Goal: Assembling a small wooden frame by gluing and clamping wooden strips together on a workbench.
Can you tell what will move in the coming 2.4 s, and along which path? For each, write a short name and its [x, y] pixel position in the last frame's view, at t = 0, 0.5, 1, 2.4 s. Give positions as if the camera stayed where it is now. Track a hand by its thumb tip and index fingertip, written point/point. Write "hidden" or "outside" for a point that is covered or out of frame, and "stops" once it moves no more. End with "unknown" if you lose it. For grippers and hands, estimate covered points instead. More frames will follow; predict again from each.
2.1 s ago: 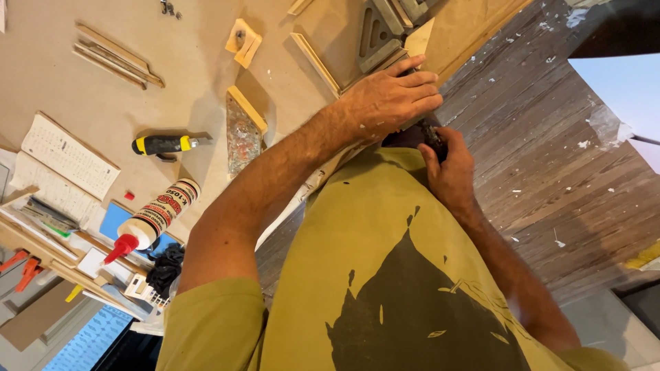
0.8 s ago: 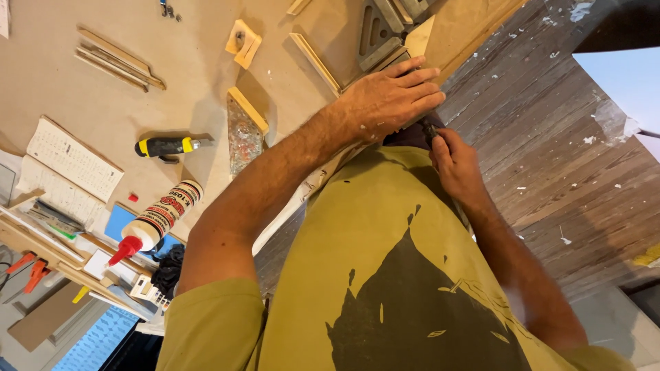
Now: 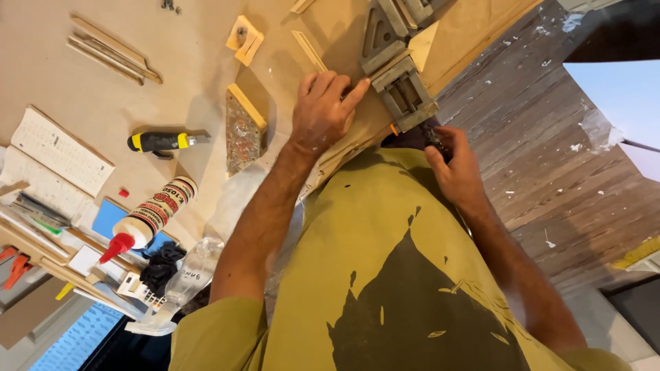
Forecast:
right hand: [431, 144]/[437, 134] [439, 140]/[430, 140] [435, 134]/[422, 146] unknown

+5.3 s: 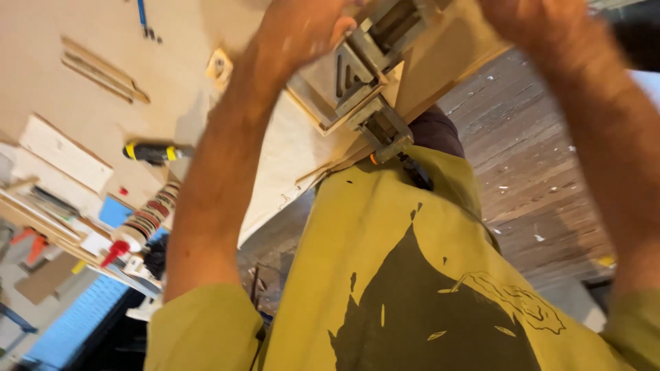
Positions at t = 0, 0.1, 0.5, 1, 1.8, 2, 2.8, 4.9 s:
gray metal corner clamp: [375, 82] [375, 82] [366, 71] [364, 77] [365, 75] [365, 75] [366, 77] hidden
small wooden frame: [330, 80] [331, 87] [321, 65] [328, 70] [326, 66] [327, 67] [326, 65] hidden
left hand: [353, 32]/[359, 14] [346, 49]/[348, 39] [317, 140]/[380, 113] [336, 131]/[379, 121] stops

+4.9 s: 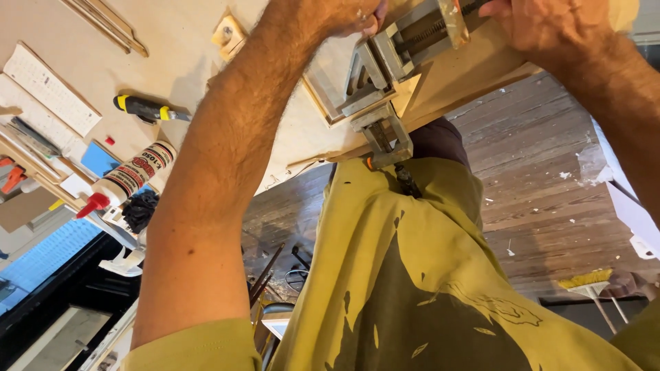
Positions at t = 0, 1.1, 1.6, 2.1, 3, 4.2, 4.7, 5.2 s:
gray metal corner clamp: hidden [385, 79] [385, 79] [385, 79] [365, 74] [358, 71] stops
hammer with wooden handle: hidden hidden hidden hidden hidden hidden [533, 110] [488, 111]
tiny metal nail: hidden hidden hidden hidden hidden hidden [481, 185] [449, 182]

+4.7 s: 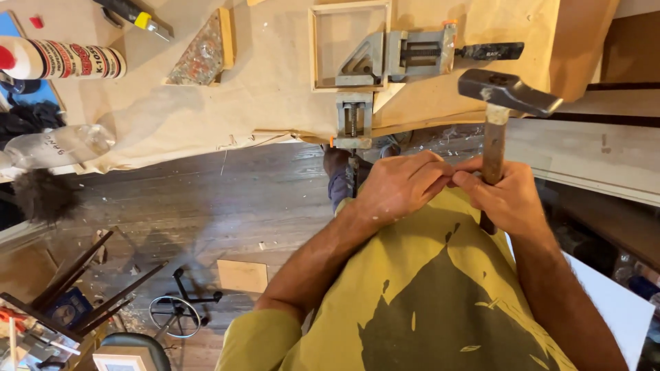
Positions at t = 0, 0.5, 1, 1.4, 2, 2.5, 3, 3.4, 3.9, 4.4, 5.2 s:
gray metal corner clamp: [377, 72] [377, 72] [377, 72] [393, 60] [389, 59] [389, 59] [387, 58] [388, 61] [387, 66] stops
hammer with wooden handle: [495, 134] [464, 127] [438, 114] [452, 136] [438, 140] [418, 118] [408, 118] [409, 111] [442, 120] [416, 124] [429, 131]
tiny metal nail: [452, 177] [426, 171] hidden hidden hidden [383, 86] [381, 85] [381, 84] hidden hidden hidden
left hand: [452, 174]/[447, 173] [422, 176]/[419, 172] [387, 132]/[382, 134] [376, 89]/[377, 90] [376, 92]/[375, 91] [375, 91]/[375, 88] [374, 94]/[373, 88] [378, 91]/[373, 87] [373, 107]/[363, 72] stops
right hand: [459, 173]/[453, 176] [435, 174]/[432, 172] [420, 157]/[421, 149] [445, 165]/[445, 177] [437, 168]/[438, 173] [424, 157]/[428, 151] [418, 151]/[423, 147] [421, 150]/[430, 144] [453, 188]/[466, 154] [441, 190]/[444, 157] [440, 185]/[446, 158]

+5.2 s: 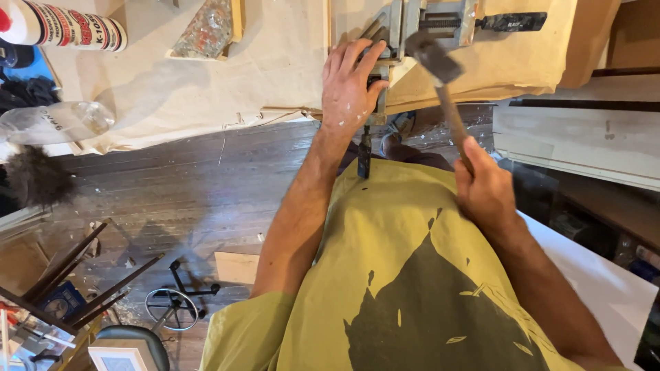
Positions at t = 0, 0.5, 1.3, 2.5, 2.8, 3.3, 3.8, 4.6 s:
gray metal corner clamp: [402, 39] [396, 45] [389, 83] [366, 66] [363, 61] [365, 56] [368, 62] [368, 62]
small wooden frame: [363, 21] [365, 19] [390, 36] [365, 17] [365, 17] [365, 17] [366, 13] outside
hammer with wooden handle: [449, 105] [514, 12] outside stops
left hand: [388, 83]/[380, 44] [375, 95]/[361, 87] [332, 144]/[315, 139] [259, 123]/[264, 133] [346, 96]/[308, 50] [346, 85]/[311, 52] [312, 22]/[317, 5] [299, 32]/[303, 23]
right hand: [457, 162]/[464, 135] [510, 57]/[518, 18] [466, 132]/[470, 124] [439, 113]/[469, 102] [374, 88]/[415, 37] [382, 75]/[417, 36] [421, 12]/outside outside/[438, 6]

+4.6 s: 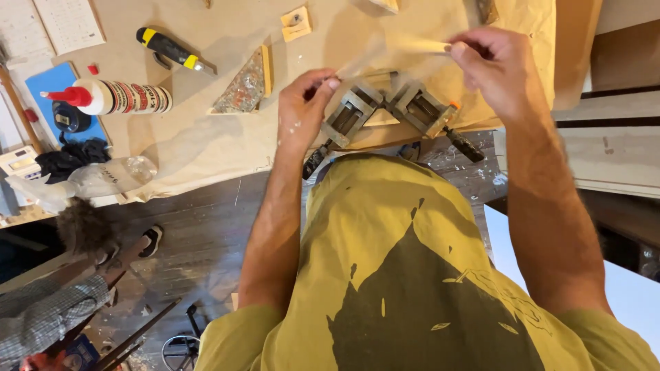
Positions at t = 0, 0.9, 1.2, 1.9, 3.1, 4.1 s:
small wooden frame: [390, 54] [392, 131] [395, 120] [366, 129] [380, 71] [382, 72]
left hand: [336, 85]/[337, 77] [361, 122]/[365, 114] [344, 118]/[348, 109] [341, 110]/[349, 96] [340, 62]/[345, 53] [363, 106]/[365, 73]
right hand: [457, 47]/[451, 56] [382, 78]/[387, 84] [455, 26]/[446, 45] [389, 139]/[373, 135] [415, 71]/[424, 69] [389, 106]/[423, 61]

